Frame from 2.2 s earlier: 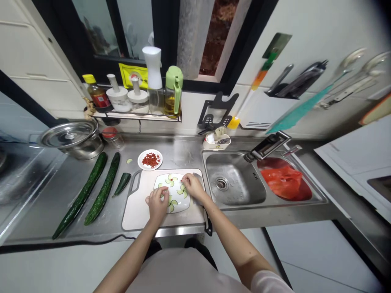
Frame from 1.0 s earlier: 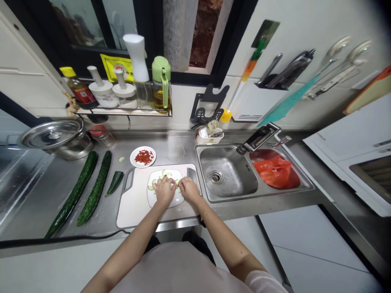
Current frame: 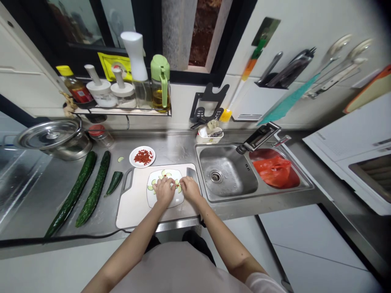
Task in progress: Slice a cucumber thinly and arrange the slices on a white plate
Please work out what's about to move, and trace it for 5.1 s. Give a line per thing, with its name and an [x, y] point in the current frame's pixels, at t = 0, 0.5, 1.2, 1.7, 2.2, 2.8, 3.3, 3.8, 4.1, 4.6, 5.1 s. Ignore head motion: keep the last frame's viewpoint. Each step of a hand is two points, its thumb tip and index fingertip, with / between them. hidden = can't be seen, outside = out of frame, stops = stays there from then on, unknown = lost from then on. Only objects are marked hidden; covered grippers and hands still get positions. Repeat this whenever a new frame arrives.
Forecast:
left hand: [175, 183]/[174, 184] [165, 180]/[165, 179] [150, 193]/[151, 191] [150, 191]/[150, 189] [148, 191]/[148, 190] [147, 191]/[148, 189] [150, 192]/[150, 190] [150, 189]/[150, 187] [146, 191]/[147, 189] [149, 185]/[149, 183] [156, 194]/[156, 193]
right hand: [182, 183]/[180, 183] [189, 180]/[186, 180] [179, 167]/[176, 165] [155, 159]/[153, 160] [148, 157]/[147, 158] [148, 156]/[147, 157] [149, 153]/[150, 154] [150, 153]/[149, 154] [150, 153]/[150, 154] [159, 167]/[159, 168] [166, 192]/[166, 193]

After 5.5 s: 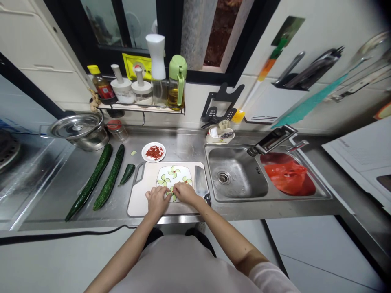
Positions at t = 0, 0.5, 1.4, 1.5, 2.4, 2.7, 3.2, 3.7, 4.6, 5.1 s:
left hand: [171, 192]/[169, 192] [170, 192]/[170, 193] [172, 194]/[172, 195] [172, 194]/[172, 194] [170, 192]/[170, 193] [171, 193]/[170, 194] [169, 191]/[169, 192] [156, 188]/[156, 186] [156, 189]/[157, 187] [153, 189]/[154, 187]
right hand: [175, 190]/[175, 192] [175, 190]/[175, 191] [175, 191]/[175, 192] [176, 190]/[176, 192] [176, 190]/[177, 190] [175, 190]/[176, 192] [180, 184]/[181, 185] [201, 171]/[199, 173] [162, 155]/[161, 157] [161, 156]/[160, 155]

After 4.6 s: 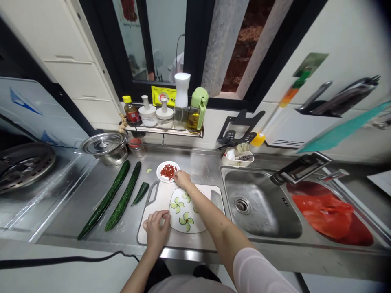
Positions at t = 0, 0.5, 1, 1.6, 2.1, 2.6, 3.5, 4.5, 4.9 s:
left hand: [168, 215]/[168, 212] [164, 215]/[165, 212] [166, 213]/[168, 211] [173, 198]/[175, 196] [172, 204]/[172, 203] [173, 204]/[174, 203] [174, 203]/[174, 202] [173, 203]/[174, 201] [169, 203]/[169, 200]
right hand: [175, 176]/[174, 177] [173, 176]/[173, 175] [178, 181]/[177, 182] [183, 201]/[181, 202] [178, 203]/[178, 205] [178, 203]/[178, 204] [179, 203]/[178, 204] [179, 202]/[178, 203] [190, 195]/[188, 196]

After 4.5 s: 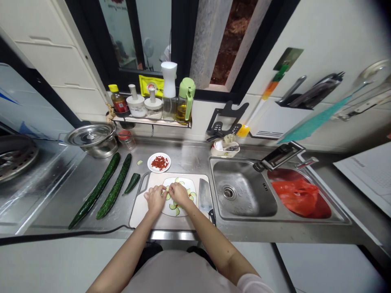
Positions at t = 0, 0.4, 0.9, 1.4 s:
left hand: [165, 191]/[165, 189] [160, 190]/[161, 188] [156, 201]/[156, 194] [162, 206]/[162, 200]
right hand: [171, 189]/[170, 191] [180, 182]/[179, 183] [203, 205]/[202, 202] [195, 209]/[193, 204]

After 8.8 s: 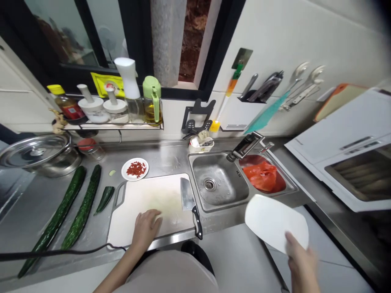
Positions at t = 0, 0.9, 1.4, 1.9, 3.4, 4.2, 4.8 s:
short cucumber piece: [105, 199] [105, 199] [105, 199] [105, 199] [107, 195] [142, 197] [153, 208]
left hand: [160, 218]/[161, 213] [158, 214]/[160, 210] [153, 214]/[154, 210] [147, 213]/[148, 210] [114, 191]/[107, 187] [144, 197]/[140, 190] [156, 209]/[156, 201]

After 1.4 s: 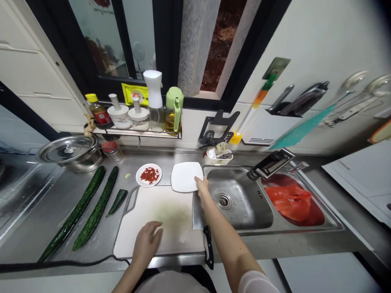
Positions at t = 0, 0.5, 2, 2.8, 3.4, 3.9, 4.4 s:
empty white square plate: [187, 177] [182, 173] stops
short cucumber piece: [118, 201] [118, 201] [120, 198] [152, 207] [161, 221] [163, 224] [165, 222]
black-handled cleaver: [203, 226] [203, 226] [203, 226] [203, 226] [197, 229] [177, 224] [174, 224]
left hand: [161, 228]/[162, 223] [155, 226]/[156, 222] [126, 196]/[120, 190] [154, 208]/[150, 199] [164, 223]/[165, 214] [165, 225]/[169, 218] [166, 225]/[170, 218]
right hand: [195, 177]/[197, 175] [189, 173]/[191, 171] [196, 177]/[199, 175] [204, 231]/[208, 225] [199, 230]/[198, 225] [184, 230]/[182, 228] [183, 233]/[181, 231]

